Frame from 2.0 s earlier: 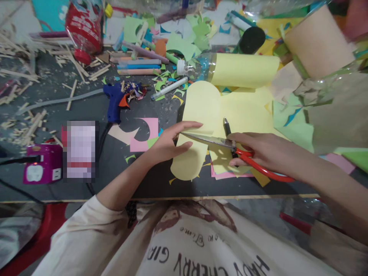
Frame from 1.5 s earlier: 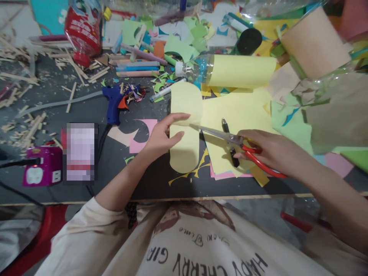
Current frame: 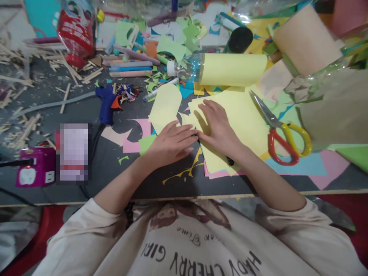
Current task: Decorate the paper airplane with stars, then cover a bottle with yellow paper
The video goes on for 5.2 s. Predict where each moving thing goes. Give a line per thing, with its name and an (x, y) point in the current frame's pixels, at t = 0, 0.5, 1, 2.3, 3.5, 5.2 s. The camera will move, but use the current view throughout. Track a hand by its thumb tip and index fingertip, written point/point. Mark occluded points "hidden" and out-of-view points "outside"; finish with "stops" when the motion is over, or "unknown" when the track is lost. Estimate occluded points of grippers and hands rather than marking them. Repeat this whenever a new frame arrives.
black pen: (230, 160) (230, 160) hidden hidden hidden (243, 143)
light blue paper sheet: hidden (211, 134) (215, 138) (214, 159) (212, 151) (149, 141)
stack of paper with yellow top sheet: (236, 124) (242, 124) (245, 125) (244, 121) (243, 120) (233, 105)
left hand: (189, 145)/(196, 140) (190, 144)/(200, 136) (197, 149)/(200, 149) (206, 138)/(213, 129) (201, 133)/(206, 135) (104, 144)/(93, 145)
right hand: (194, 130)/(192, 108) (213, 122)/(203, 105) (236, 105)/(233, 122) (216, 131)/(202, 99) (221, 132)/(206, 108) (248, 131)/(235, 125)

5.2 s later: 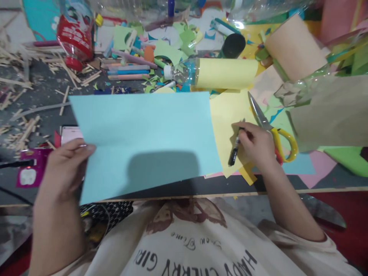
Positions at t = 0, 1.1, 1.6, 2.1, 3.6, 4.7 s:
rounded yellow paper cutout: (165, 90) (165, 90) (165, 90) (165, 90) (163, 108) (162, 108)
black pen: (236, 144) (263, 132) stops
light blue paper sheet: (147, 142) (190, 151) (197, 163) (199, 156) stops
left hand: (103, 145)/(92, 146) (163, 173)/(169, 155) (191, 180)/(195, 161) (191, 177)/(195, 160) (181, 141)/(179, 123) (180, 141)/(179, 123)
right hand: (241, 133)/(230, 127) (201, 191)/(194, 166) (193, 139)/(189, 133) (169, 113)/(164, 110) (174, 113)/(163, 114) (173, 114)/(159, 111)

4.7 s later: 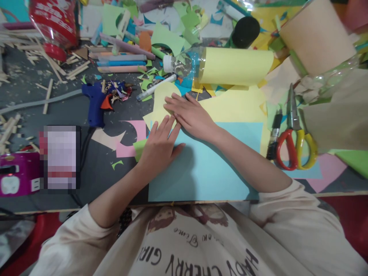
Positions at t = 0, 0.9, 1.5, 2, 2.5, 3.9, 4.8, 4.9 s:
black pen: (275, 133) (275, 133) (275, 133) (274, 139) hidden (216, 126) (217, 123) (223, 120)
left hand: (181, 142)/(179, 122) (182, 143)/(182, 127) (183, 143)/(178, 123) (182, 144)/(178, 127) (182, 144)/(179, 126) (180, 144)/(183, 128) stops
right hand: (173, 112)/(158, 110) (173, 118)/(159, 110) (268, 127)/(277, 110) (283, 128)/(278, 119) (359, 101)/(325, 79) (189, 125)/(191, 128) (190, 119)/(195, 123) (196, 112)/(200, 115)

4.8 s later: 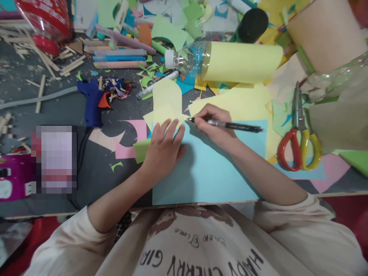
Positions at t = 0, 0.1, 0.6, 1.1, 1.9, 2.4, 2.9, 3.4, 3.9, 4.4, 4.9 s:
black pen: (225, 124) (233, 120) (179, 105) (172, 90) stops
light blue paper sheet: (209, 163) (209, 163) (209, 163) (209, 163) (240, 157) (235, 120) (215, 134) (229, 224) (212, 167) (209, 166) (208, 167)
left hand: (181, 145)/(185, 128) (182, 145)/(185, 128) (183, 142)/(183, 127) (186, 143)/(180, 120) (189, 147)/(190, 149) (197, 153)/(195, 160) unknown
right hand: (194, 119)/(198, 122) (199, 111)/(203, 115) (198, 110)/(197, 93) (190, 118)/(194, 125) (208, 128)/(206, 137) (185, 142)/(175, 111) (201, 162)/(199, 133) (220, 234)/(209, 215) (193, 144)/(194, 141) (175, 130)/(182, 132) (177, 131)/(186, 133)

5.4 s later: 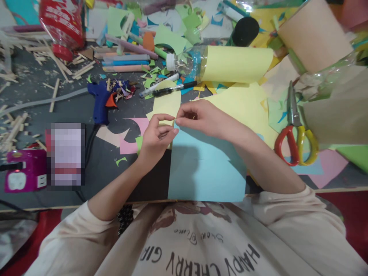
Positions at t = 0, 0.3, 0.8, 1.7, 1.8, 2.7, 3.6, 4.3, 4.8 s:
light blue paper sheet: (208, 161) (208, 161) (209, 161) (209, 154) (209, 154) (209, 164) (204, 170) (193, 170) (192, 167)
left hand: (179, 130)/(169, 122) (179, 129)/(171, 122) (179, 131)/(170, 122) (181, 135)/(174, 121) (181, 135)/(175, 121) (174, 129)/(169, 131) (166, 129)/(165, 133) (153, 136)/(152, 133) (160, 148)/(168, 137)
right hand: (176, 122)/(182, 128) (176, 121)/(182, 127) (177, 122)/(183, 127) (185, 108)/(193, 112) (185, 108)/(193, 112) (176, 127)/(183, 131) (218, 135)/(222, 138) (205, 149)/(194, 137) (203, 147)/(193, 135)

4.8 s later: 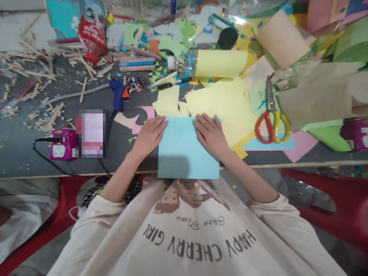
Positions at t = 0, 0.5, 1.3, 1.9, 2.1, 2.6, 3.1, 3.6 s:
left hand: (162, 130)/(169, 123) (166, 132)/(172, 123) (179, 138)/(182, 124) (184, 137)/(186, 123) (185, 136)/(187, 122) (175, 135)/(173, 120) (169, 135)/(169, 120) (169, 134)/(174, 121)
right hand: (198, 130)/(190, 122) (198, 130)/(190, 122) (199, 131)/(189, 124) (192, 134)/(183, 127) (191, 133)/(183, 127) (196, 134)/(191, 130) (214, 131)/(211, 118) (216, 136)/(217, 125)

